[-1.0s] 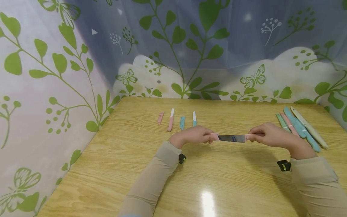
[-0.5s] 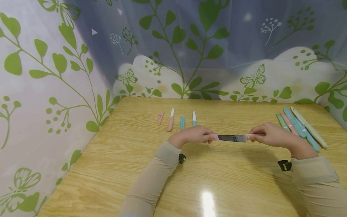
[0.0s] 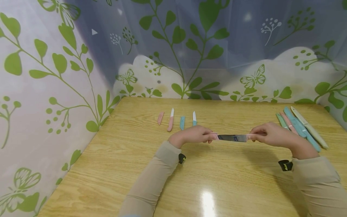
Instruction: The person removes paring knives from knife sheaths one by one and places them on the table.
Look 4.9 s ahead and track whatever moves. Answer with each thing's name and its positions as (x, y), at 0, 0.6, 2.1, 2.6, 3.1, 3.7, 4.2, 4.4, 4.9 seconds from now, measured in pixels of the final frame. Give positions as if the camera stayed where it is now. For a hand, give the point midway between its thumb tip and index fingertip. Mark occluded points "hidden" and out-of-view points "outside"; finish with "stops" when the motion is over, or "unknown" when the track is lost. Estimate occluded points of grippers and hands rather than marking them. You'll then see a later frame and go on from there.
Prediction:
pink knife with dark steel blade: (244, 138) (250, 133) hidden (221, 123) (221, 124) (221, 125) stops
pink slotted knife sheath: (213, 136) (208, 132) (209, 116) (208, 125) (208, 128) stops
left hand: (211, 138) (208, 134) (207, 112) (206, 122) (206, 123) (205, 122) (203, 120) stops

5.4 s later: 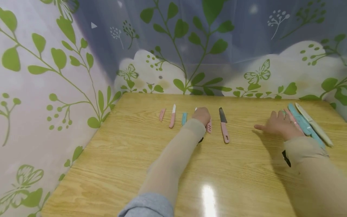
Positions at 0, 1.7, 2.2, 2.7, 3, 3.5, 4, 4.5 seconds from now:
green knife with white blade: hidden hidden hidden hidden (251, 118) (237, 124) (232, 128) (232, 128)
green knife sheath: (284, 113) hidden hidden hidden (238, 113) (225, 121) (224, 128) (227, 128)
left hand: (205, 117) (206, 117) (206, 117) (212, 105) (216, 109) (221, 116) (226, 127) (225, 130)

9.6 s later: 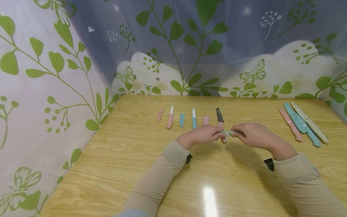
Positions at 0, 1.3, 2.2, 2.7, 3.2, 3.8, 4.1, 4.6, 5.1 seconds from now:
green knife with white blade: (230, 133) (232, 132) (234, 132) (235, 132) (236, 132) (237, 131) stops
right hand: (228, 134) (229, 133) (231, 133) (233, 133) (233, 133) (234, 132) stops

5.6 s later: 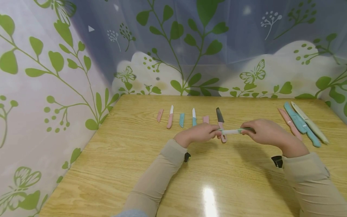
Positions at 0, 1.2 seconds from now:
green knife with white blade: (240, 131) (249, 125)
right hand: (237, 132) (245, 125)

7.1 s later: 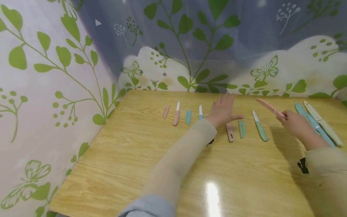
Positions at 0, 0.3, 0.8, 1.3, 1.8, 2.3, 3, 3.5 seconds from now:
slim pink knife in pink sheath: (278, 113) (258, 117) (240, 123) (238, 126) (238, 127) stops
left hand: (236, 105) (233, 108) (235, 118) (234, 126) (232, 127) (233, 131) stops
right hand: (271, 117) (253, 120) (237, 126) (237, 128) (236, 129) (236, 130) stops

